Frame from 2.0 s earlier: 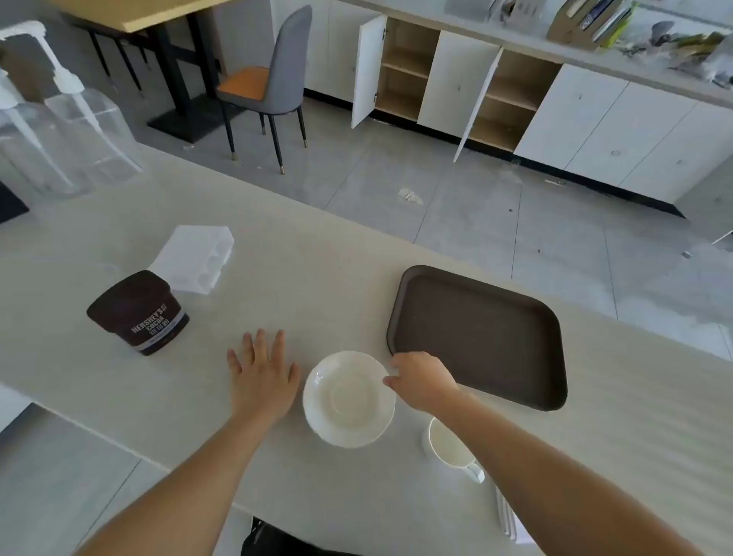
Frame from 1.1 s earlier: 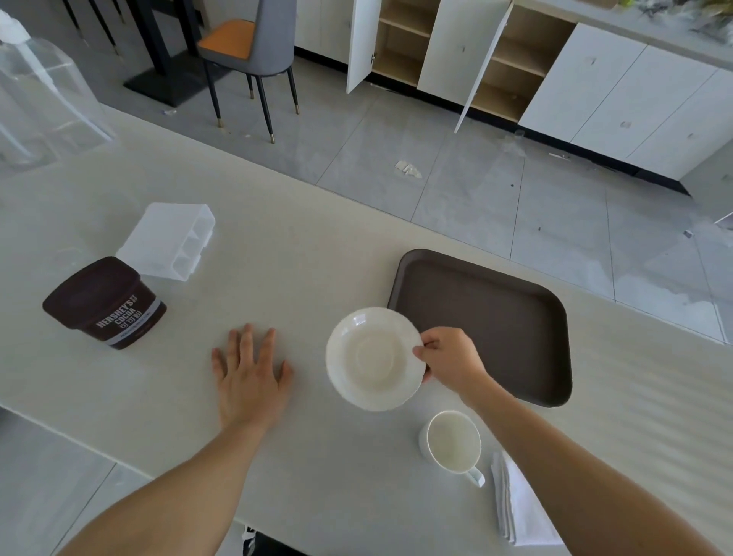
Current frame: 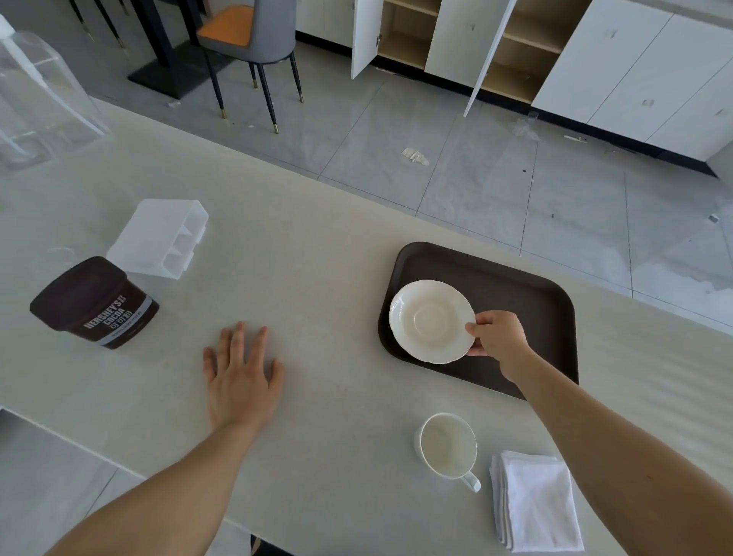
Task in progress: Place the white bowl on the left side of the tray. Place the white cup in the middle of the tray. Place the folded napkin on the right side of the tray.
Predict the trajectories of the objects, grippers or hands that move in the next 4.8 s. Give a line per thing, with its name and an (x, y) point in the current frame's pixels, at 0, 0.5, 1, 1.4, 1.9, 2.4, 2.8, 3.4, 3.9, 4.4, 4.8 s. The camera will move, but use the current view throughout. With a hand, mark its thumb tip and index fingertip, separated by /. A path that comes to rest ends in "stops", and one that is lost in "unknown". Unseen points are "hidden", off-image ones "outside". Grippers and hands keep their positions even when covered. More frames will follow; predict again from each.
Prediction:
white cup with handle: (447, 446) (447, 446) (447, 446) (445, 437) (486, 390) (510, 321) (504, 320) stops
folded white napkin: (536, 502) (536, 502) (536, 502) (536, 502) (536, 502) (536, 502) (536, 502) (536, 502) (536, 502) (548, 485) (602, 396)
right hand: (469, 326)/(465, 326) (477, 327)/(480, 318) (491, 462)/(493, 439) (469, 473)/(476, 477) (527, 411)/(520, 412) (546, 332)/(539, 335) (541, 328)/(533, 331) (557, 340)/(556, 332) (530, 494)/(568, 485) (551, 475)/(560, 479) (606, 396)/(637, 387)

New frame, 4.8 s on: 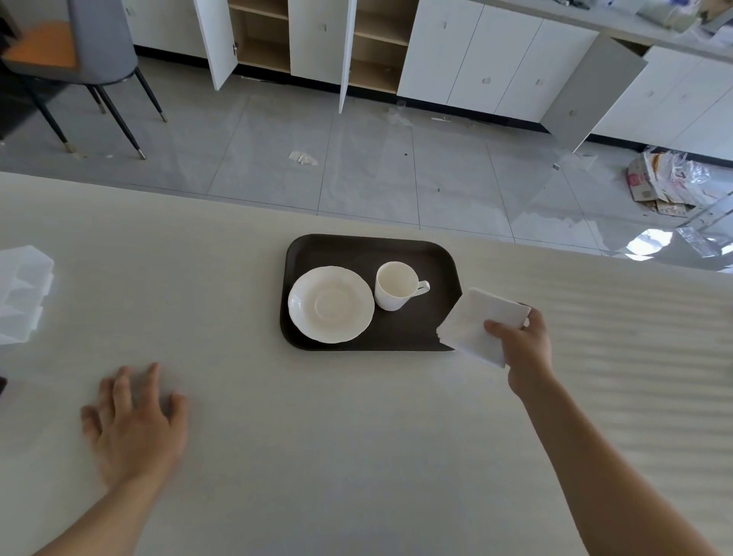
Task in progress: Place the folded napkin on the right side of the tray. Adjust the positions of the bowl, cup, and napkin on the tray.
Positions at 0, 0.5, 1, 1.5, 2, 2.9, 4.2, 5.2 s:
shallow white bowl: (331, 304) (331, 304) (331, 304) (331, 304) (331, 304) (331, 304) (323, 264) (322, 261)
folded white napkin: (481, 326) (458, 309) (447, 311) stops
right hand: (486, 325)/(506, 311) (466, 315)/(480, 311) (460, 318)/(465, 320) (471, 318)/(484, 299) (398, 265)/(396, 260) (344, 267)/(346, 272) (358, 250)/(355, 247) (361, 243)/(366, 249)

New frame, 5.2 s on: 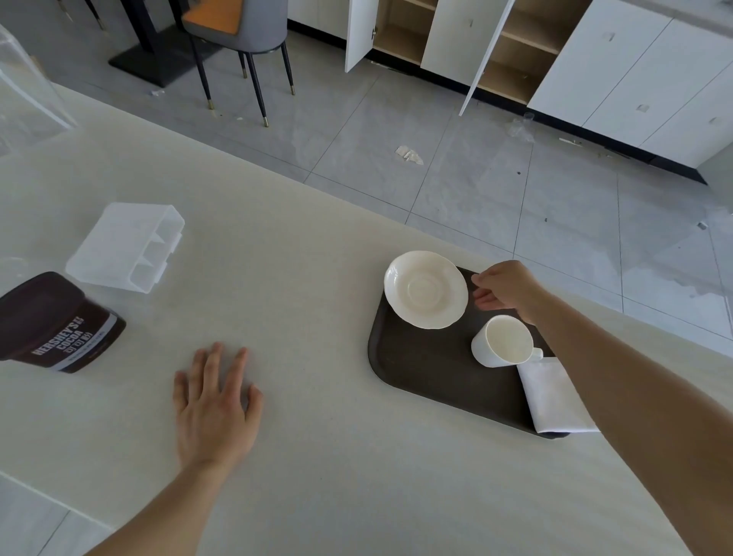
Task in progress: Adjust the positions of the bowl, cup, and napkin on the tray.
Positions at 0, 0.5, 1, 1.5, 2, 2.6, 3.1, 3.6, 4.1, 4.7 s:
white cup with handle: (503, 342) (504, 342) (501, 336) (501, 311) (501, 306) stops
left hand: (248, 390)/(237, 356) (249, 391)/(237, 356) (249, 391)/(238, 357) (250, 392)/(237, 357) (251, 392)/(239, 357) (252, 392)/(239, 356) (252, 393)/(239, 357) (252, 393)/(239, 356) (254, 392)/(241, 357) (270, 390)/(246, 356)
right hand: (474, 281)/(476, 289) (539, 358)/(532, 344) (539, 345)/(532, 351) (519, 331)/(519, 347) (503, 325)/(503, 341) (501, 324)/(500, 341) (502, 324)/(501, 340) (500, 324)/(499, 339) (501, 323)/(503, 332) (595, 386)/(605, 376)

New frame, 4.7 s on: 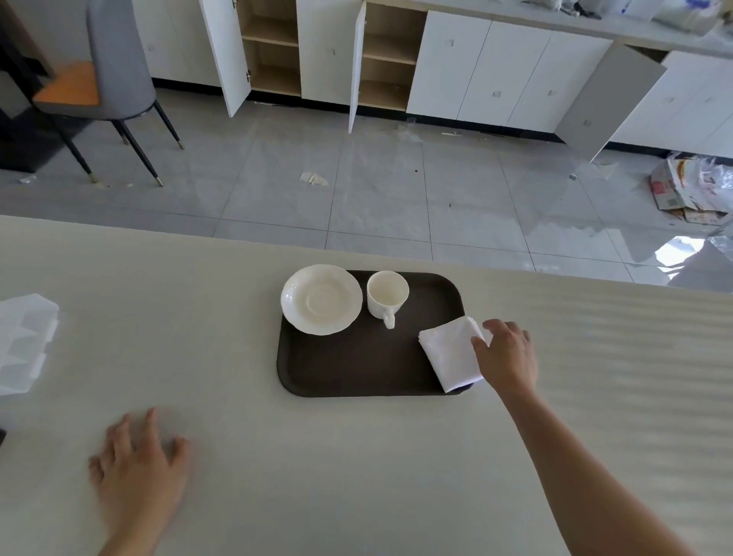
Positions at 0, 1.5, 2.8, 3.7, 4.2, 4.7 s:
folded white napkin: (456, 353) (477, 330) (471, 286) (472, 281) (474, 282) (477, 274)
left hand: (181, 443)/(153, 420) (403, 390)/(417, 383) (412, 355)/(419, 346) (439, 334)/(431, 303) (447, 350)/(439, 313) (449, 315)/(432, 284)
right hand: (480, 336)/(487, 325) (463, 374)/(462, 350) (451, 333)/(451, 316) (447, 312)/(448, 286) (455, 324)/(453, 299) (450, 311)/(448, 285)

